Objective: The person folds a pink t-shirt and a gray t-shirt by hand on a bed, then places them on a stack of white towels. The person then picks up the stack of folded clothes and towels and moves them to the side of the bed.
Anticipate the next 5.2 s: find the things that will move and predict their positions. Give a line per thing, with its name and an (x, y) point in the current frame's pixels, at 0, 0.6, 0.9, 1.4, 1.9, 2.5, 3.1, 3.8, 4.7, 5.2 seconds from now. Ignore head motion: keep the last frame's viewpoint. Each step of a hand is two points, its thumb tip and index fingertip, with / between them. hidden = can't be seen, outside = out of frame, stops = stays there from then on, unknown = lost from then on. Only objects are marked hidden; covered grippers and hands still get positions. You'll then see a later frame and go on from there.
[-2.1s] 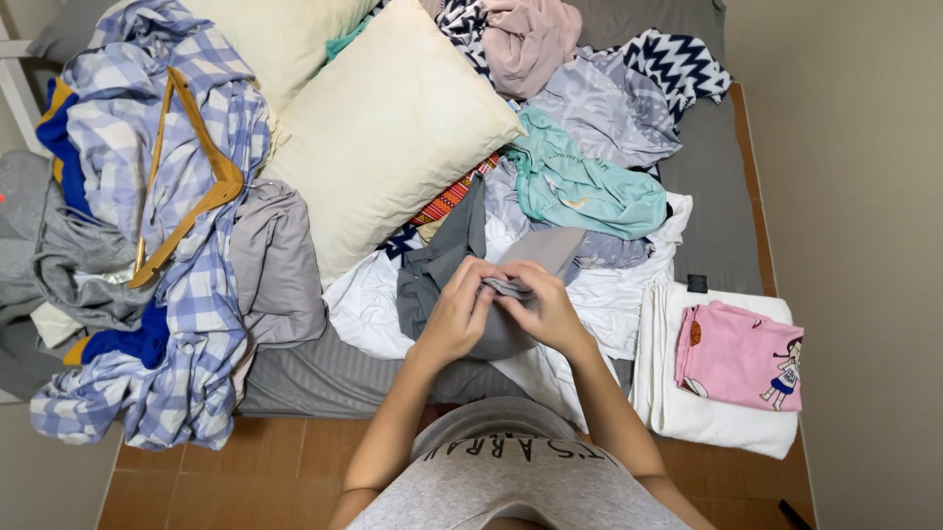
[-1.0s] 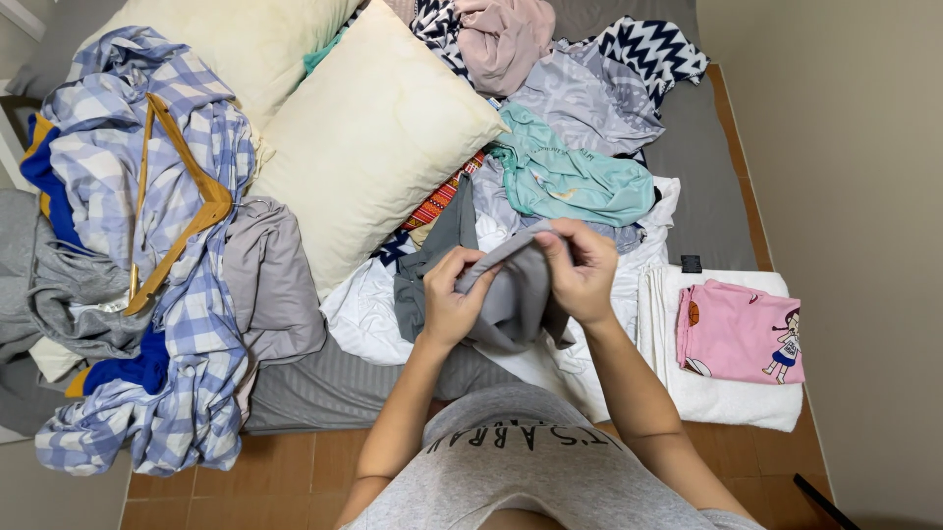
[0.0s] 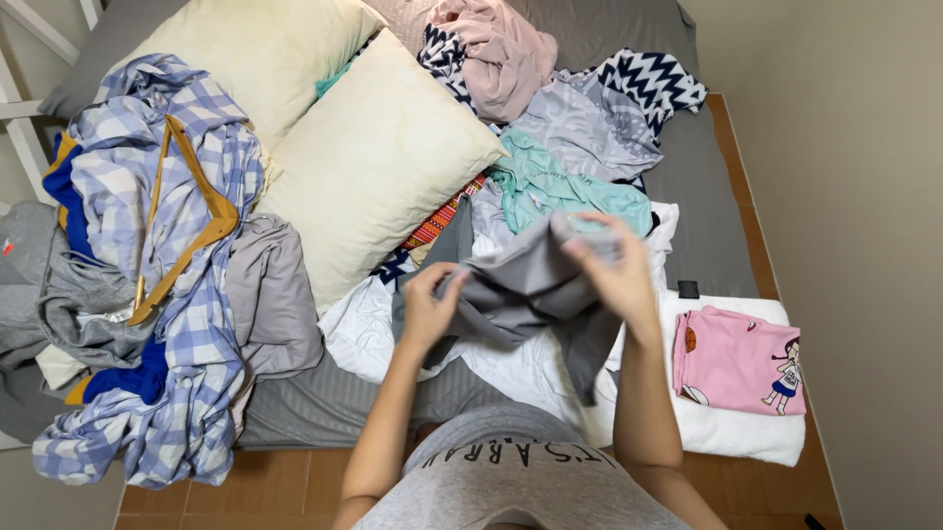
light gray t-shirt: (533, 287) (531, 304) (544, 268) (520, 297) (518, 277) (518, 270) (492, 267) (499, 252) (502, 284) (523, 293)
left hand: (462, 273)/(459, 270) (463, 289)/(454, 283) (459, 281)/(446, 277) (514, 251)/(510, 241) (476, 214)/(472, 214) (508, 241)/(508, 231) (429, 219)/(427, 215) (363, 207)/(365, 209) (504, 270)/(482, 255) (528, 282)/(511, 264)
right hand: (567, 248)/(574, 233) (617, 238)/(617, 224) (619, 236)/(620, 228) (543, 257)/(542, 249) (579, 237)/(581, 225) (529, 238)/(538, 233) (534, 296)/(548, 262) (638, 233)/(641, 229) (529, 230)/(522, 222) (545, 229)/(534, 225)

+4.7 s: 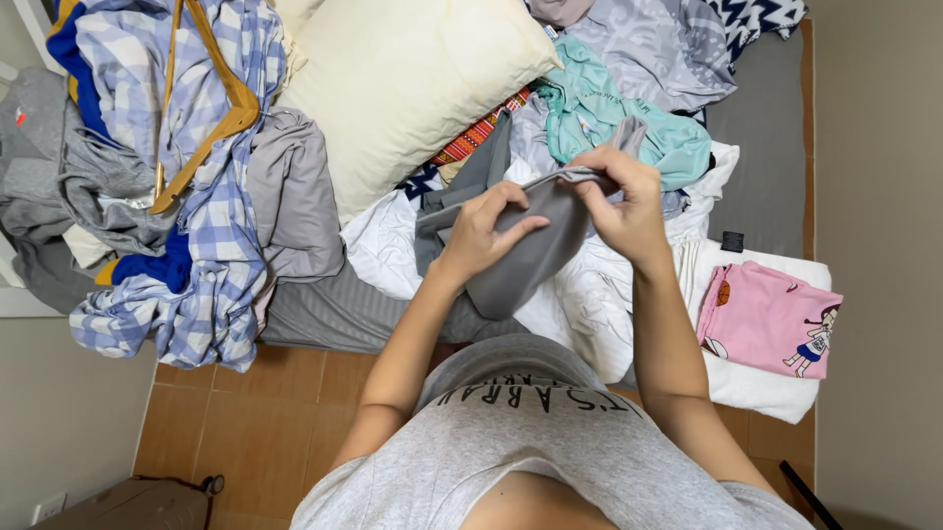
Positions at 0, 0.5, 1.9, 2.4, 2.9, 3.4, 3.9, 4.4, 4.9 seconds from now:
light gray t-shirt: (538, 236) (562, 248) (640, 232) (626, 246) (624, 234) (553, 231) (523, 162) (522, 243) (527, 226)
left hand: (540, 220)/(519, 200) (567, 237)/(552, 214) (602, 228)/(595, 211) (475, 249)/(468, 239) (432, 225)/(430, 217) (383, 172)/(375, 166) (507, 160)/(504, 151) (518, 175)/(520, 163) (543, 195)/(514, 173)
right hand: (578, 179)/(573, 169) (598, 181)/(589, 174) (643, 199)/(639, 185) (799, 162)/(809, 161) (817, 183)/(824, 191) (741, 181)/(752, 184) (552, 181)/(566, 184) (540, 190)/(538, 172) (551, 171)/(558, 163)

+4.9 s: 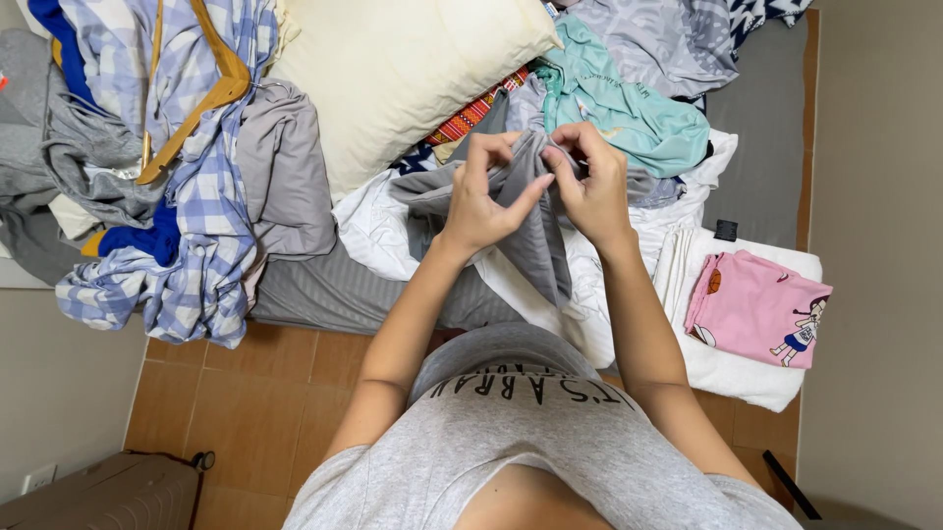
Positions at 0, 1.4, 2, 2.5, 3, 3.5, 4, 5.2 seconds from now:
light gray t-shirt: (523, 206) (611, 187) (578, 158) (497, 195) (529, 218) (559, 190) (559, 190) (557, 217)
left hand: (541, 175)/(512, 150) (476, 200)/(466, 185) (445, 148)/(445, 133) (531, 182)/(537, 174) (513, 201)/(495, 173) (502, 204)/(482, 186) (489, 160)/(468, 120) (423, 155)/(416, 146)
right hand: (550, 150)/(557, 142) (733, 128)/(747, 129) (729, 141)/(739, 137) (539, 193)/(548, 160) (557, 185)/(548, 171) (623, 159)/(617, 148) (629, 157)/(652, 131) (719, 154)/(721, 155)

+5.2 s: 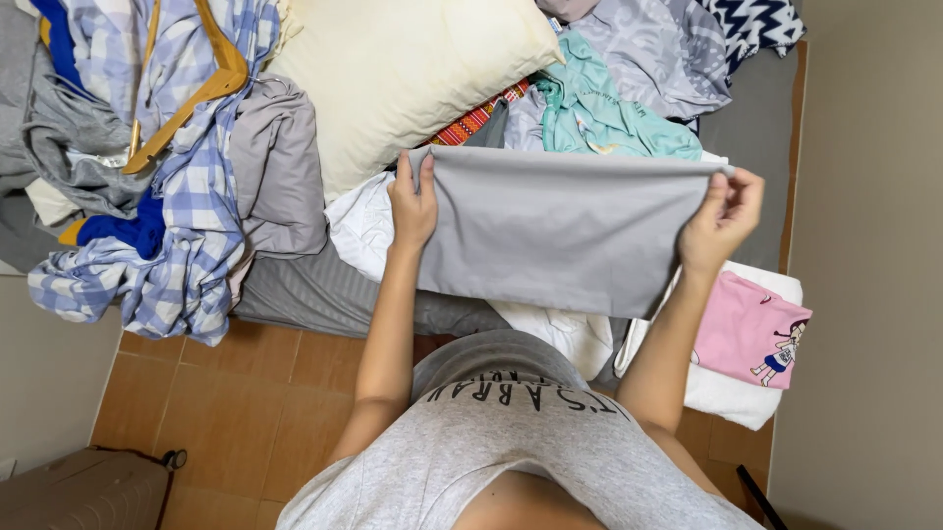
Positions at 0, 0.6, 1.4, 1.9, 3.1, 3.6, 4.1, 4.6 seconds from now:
light gray t-shirt: (560, 228) (553, 203) (539, 185) (543, 186) (579, 197) (571, 188) (554, 199) (525, 249)
left hand: (429, 159)/(422, 150) (530, 194)/(521, 180) (525, 188)/(523, 178) (529, 192)/(535, 180) (494, 225)/(488, 214) (504, 196)/(510, 190) (483, 190)/(488, 173) (460, 236)/(446, 238)
right hand: (721, 174)/(724, 175) (565, 206)/(575, 204) (535, 204)/(543, 202) (545, 208)/(547, 197) (663, 145)/(685, 161) (664, 160)/(676, 161) (611, 208)/(610, 198) (590, 246)/(587, 243)

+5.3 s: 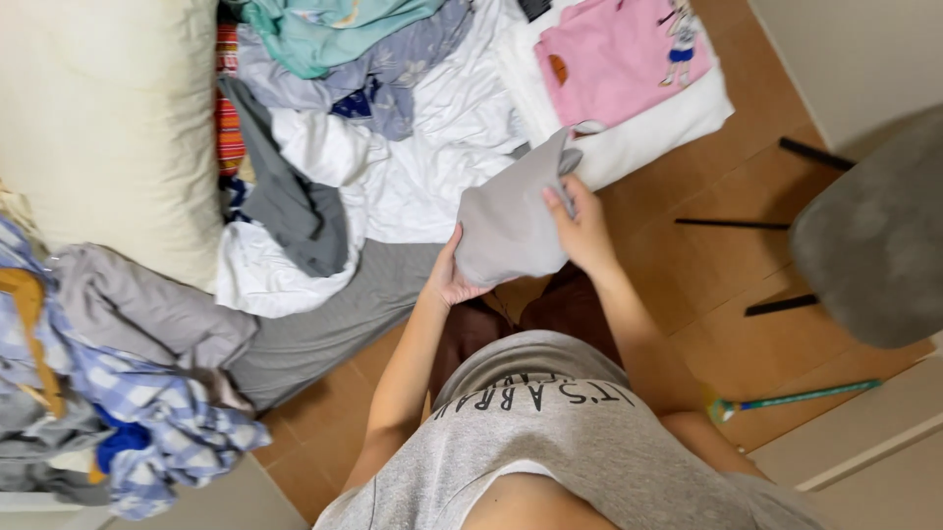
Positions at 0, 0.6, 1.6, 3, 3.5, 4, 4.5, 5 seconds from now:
light gray t-shirt: (516, 218) (606, 128) (607, 33) (455, 227) (447, 211) (447, 211) hidden hidden
pink cartoon t-shirt: (622, 59) (622, 59) outside (406, 187) (356, 90) stops
pile of mixed unfolded clothes: (361, 110) (361, 110) (361, 110) (361, 110) (359, 93) outside outside outside
left hand: (453, 224)/(492, 233) (532, 151)/(533, 167) (568, 43)/(540, 64) (412, 232)/(403, 249) (372, 152)/(366, 211) (265, 60)/(220, 45) outside/(166, 6) (235, 30)/(224, 25)
right hand: (544, 193)/(544, 192) (668, 81)/(669, 81) (639, 19)/(645, 10) (470, 158)/(502, 144) (407, 116)/(426, 106) outside outside (259, 39)/(262, 45)

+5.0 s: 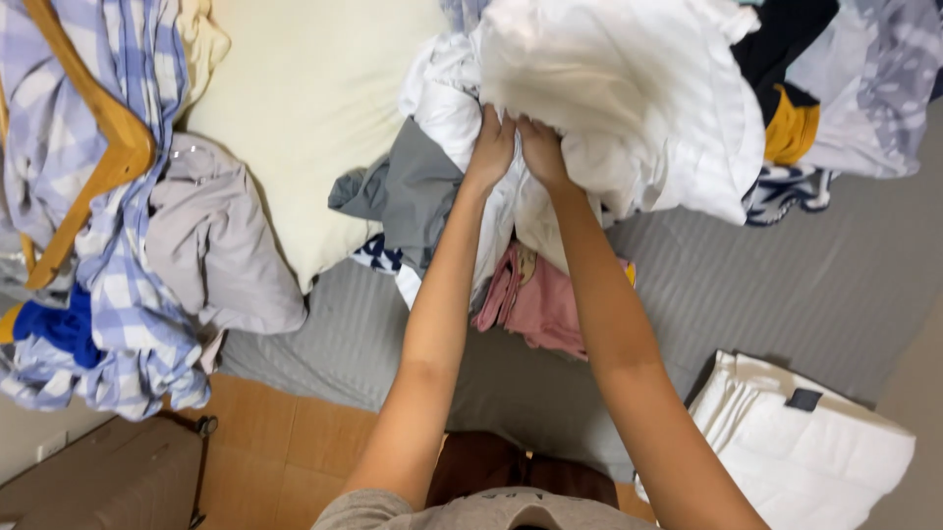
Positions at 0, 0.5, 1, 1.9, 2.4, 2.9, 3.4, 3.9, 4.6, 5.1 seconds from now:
light gray t-shirt: hidden hidden hidden (676, 381) (670, 419) (642, 413) (628, 401) (631, 387) (587, 386) (610, 402)
pink cartoon t-shirt: (538, 299) (538, 299) (538, 304) (682, 461) (720, 414) (710, 406) (698, 389) (713, 386) (678, 400) (682, 411)
pile of mixed unfolded clothes: (589, 110) (575, 110) (489, 295) stops
left hand: (512, 113)/(509, 88) (502, 95)/(488, 72) (495, 313)/(476, 299) (610, 403)/(597, 382) (663, 447)/(641, 421) (667, 443)/(658, 413) (639, 413)/(615, 388) (629, 405)/(603, 387) (594, 418)/(589, 389) (605, 423)/(611, 411)
right hand: (521, 118)/(517, 110) (511, 98)/(515, 85) (593, 295)/(619, 297) (684, 496)/(701, 487) (677, 516)/(688, 500) (643, 465)/(639, 459) (649, 440)/(671, 443) (661, 448)/(684, 449) (665, 434)/(666, 442) (641, 467)/(647, 467)

